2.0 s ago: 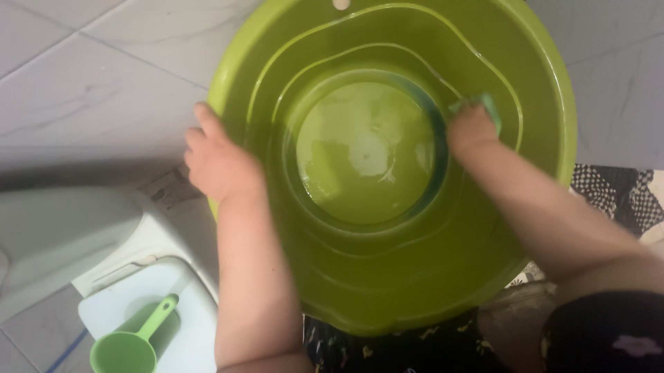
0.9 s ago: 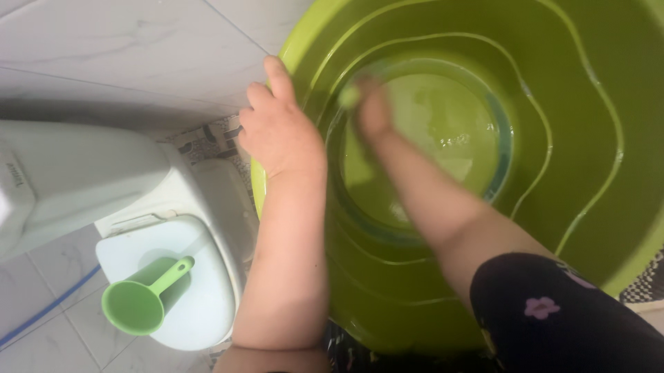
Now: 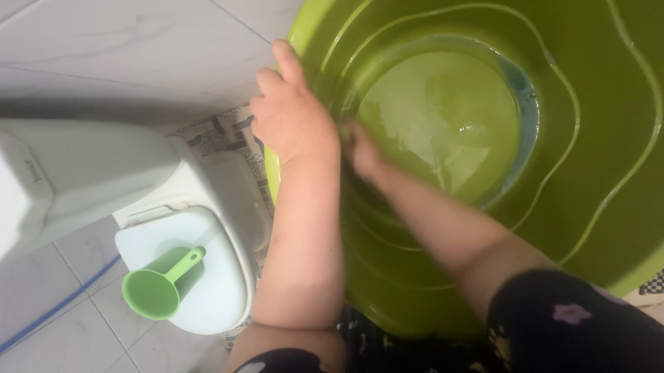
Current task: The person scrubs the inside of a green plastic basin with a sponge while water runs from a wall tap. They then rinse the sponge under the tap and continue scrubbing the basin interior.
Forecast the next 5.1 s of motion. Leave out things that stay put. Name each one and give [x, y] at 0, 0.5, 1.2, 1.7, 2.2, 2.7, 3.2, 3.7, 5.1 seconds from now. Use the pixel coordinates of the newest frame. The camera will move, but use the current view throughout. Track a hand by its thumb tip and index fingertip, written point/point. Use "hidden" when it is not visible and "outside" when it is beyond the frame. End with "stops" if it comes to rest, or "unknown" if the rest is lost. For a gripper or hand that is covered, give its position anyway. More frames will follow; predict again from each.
large green plastic basin: [467, 130] [468, 162] [467, 180] [442, 183] [446, 184] [452, 190] [449, 197] [452, 199] [473, 193]
green scrub sponge: [348, 133] [344, 151] [339, 174] [353, 199] [361, 212] [364, 135] [344, 162] [397, 246] [493, 99]
left hand: [294, 99]/[269, 40] [306, 94]/[296, 45] [306, 210]/[252, 165] [293, 226]/[246, 186] [292, 224]/[248, 180] [292, 228]/[244, 187] [295, 225]/[249, 182] [288, 217]/[250, 175] [298, 224]/[262, 178]
right hand: [341, 137]/[343, 117] [343, 147]/[336, 138] [338, 183]/[333, 173] [365, 211]/[347, 206] [381, 224]/[367, 220] [379, 165]/[357, 152] [355, 198]/[340, 186] [407, 259]/[392, 240] [498, 109]/[495, 96]

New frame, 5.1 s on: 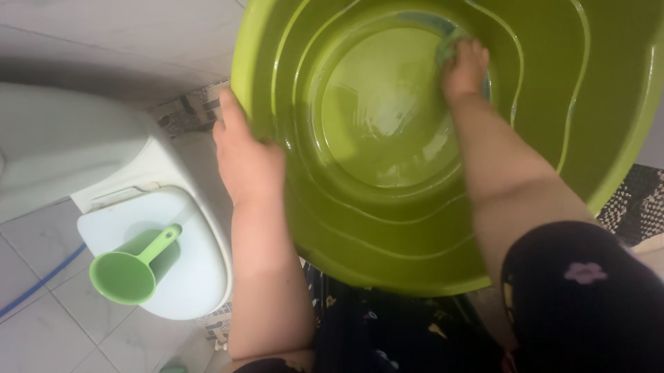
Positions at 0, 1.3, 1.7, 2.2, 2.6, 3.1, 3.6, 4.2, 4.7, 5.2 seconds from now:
large green plastic basin: [425, 109] [434, 98] [435, 104] [431, 105] [431, 94] [445, 91] [445, 102] [423, 93] [416, 85] [414, 85]
green scrub sponge: [450, 47] [435, 105] [471, 136] [460, 160] [407, 19] [335, 131] [375, 126] [393, 124] [438, 108] [468, 33]
left hand: [260, 143]/[221, 88] [265, 139]/[226, 87] [273, 138]/[233, 88] [277, 132]/[239, 89] [282, 138]/[240, 93] [280, 137]/[237, 91] [276, 147]/[237, 99] [281, 155]/[233, 118] [283, 165]/[237, 130] [283, 163]/[243, 135]
right hand: [454, 57]/[452, 44] [439, 120]/[432, 111] [468, 132]/[459, 128] [429, 145]/[429, 135] [397, 46]/[393, 30] [333, 150]/[322, 146] [378, 151]/[368, 145] [401, 149]/[377, 131] [429, 112]/[427, 103] [474, 53]/[468, 37]

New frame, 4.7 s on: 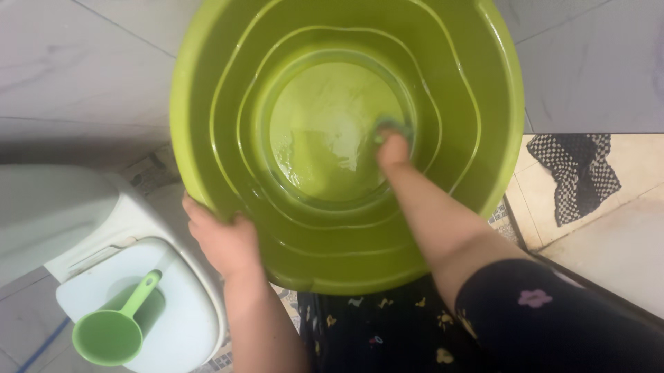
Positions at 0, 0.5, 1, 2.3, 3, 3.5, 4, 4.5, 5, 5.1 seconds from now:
large green plastic basin: [344, 122] [342, 122] [346, 117] [348, 123] [348, 133] [341, 129] [361, 117] [380, 105] [380, 103] [381, 99]
green scrub sponge: [390, 131] [397, 64] [413, 75] [412, 158] [419, 135] [355, 13] outside outside outside outside
left hand: [236, 214]/[185, 192] [236, 213]/[193, 194] [239, 214]/[197, 195] [242, 216]/[199, 207] [218, 159]/[160, 125] outside outside outside [263, 7]/outside [262, 6]/outside
right hand: [383, 136]/[379, 128] [406, 79]/[398, 67] [416, 98]/[419, 70] [415, 161]/[413, 142] [435, 126]/[424, 119] [355, 11]/[363, 11] outside outside outside outside

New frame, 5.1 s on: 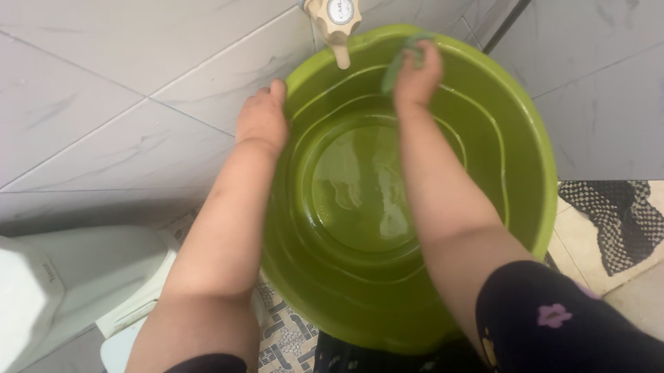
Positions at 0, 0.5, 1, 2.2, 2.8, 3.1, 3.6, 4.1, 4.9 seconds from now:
large green plastic basin: [396, 186] [401, 182] [404, 177] [406, 169] [408, 170] [406, 169] [392, 161] [399, 153] [381, 178]
green scrub sponge: [403, 60] [399, 63] [363, 49] [316, 74] [406, 30] [485, 82] [488, 94] [481, 146] [467, 262]
left hand: [285, 120]/[278, 94] [284, 123]/[276, 96] [279, 122]/[274, 95] [277, 123]/[271, 95] [283, 125]/[274, 95] [282, 126]/[272, 97] [279, 128]/[263, 104] [283, 132]/[264, 110] [372, 233]/[342, 210]
right hand: [407, 52]/[414, 42] [397, 57]/[400, 50] [381, 58]/[382, 45] [326, 79]/[323, 68] [411, 45]/[406, 35] [491, 78]/[499, 71] [510, 69]/[507, 62] [509, 81]/[507, 69] [484, 261]/[478, 243]

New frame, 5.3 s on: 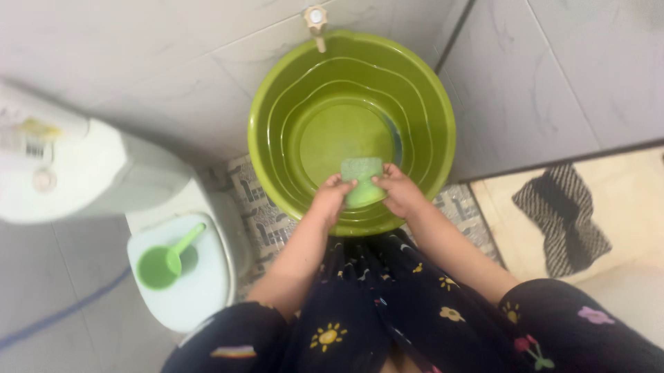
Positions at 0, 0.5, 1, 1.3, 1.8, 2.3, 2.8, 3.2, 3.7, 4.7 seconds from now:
green scrub sponge: [362, 181] [319, 174] [317, 155] [317, 144] [322, 127] [332, 96] [333, 90] [323, 70] [322, 70] [318, 79]
beige star-shaped tap handle: [315, 17] [315, 17] [318, 10] [326, 21] [313, 34] stops
left hand: [355, 179]/[353, 173] [313, 172]/[300, 174] [311, 151]/[304, 152] [310, 140]/[304, 140] [315, 125]/[306, 130] [326, 95]/[308, 90] [321, 65]/[310, 70] [318, 71]/[317, 83] [320, 76]/[316, 81] [325, 91]/[317, 87]
right hand: [373, 176]/[374, 166] [318, 50]/[342, 34] [316, 20]/outside [322, 21]/[311, 11] [333, 43]/[327, 42] [328, 70]/[329, 71] [330, 75]/[329, 73] [320, 65]/[323, 72] [322, 62]/[322, 70] [320, 69]/[319, 72]

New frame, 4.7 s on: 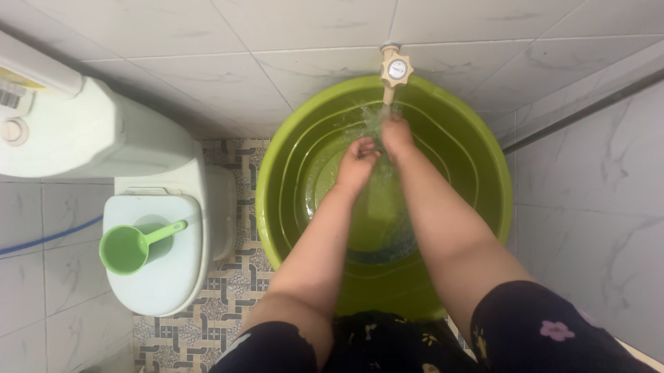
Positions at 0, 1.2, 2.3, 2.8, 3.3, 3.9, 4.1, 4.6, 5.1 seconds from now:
green scrub sponge: [376, 124] [388, 136] [379, 168] [363, 244] [344, 259] [358, 252] [367, 208] [390, 153] [398, 146]
left hand: [377, 152]/[370, 137] [367, 124]/[383, 129] [362, 157]/[351, 157] [359, 238]/[350, 222] [332, 257]/[328, 240] [353, 271]/[352, 241] [343, 252]/[337, 223] [359, 224]/[356, 206] [391, 125]/[397, 132]
right hand: [384, 115]/[381, 115] [396, 104]/[383, 117] [389, 144]/[386, 140] [399, 224]/[396, 215] [397, 243]/[394, 239] [352, 247]/[362, 227] [375, 209]/[380, 193] [399, 145]/[401, 131] [400, 140]/[407, 123]

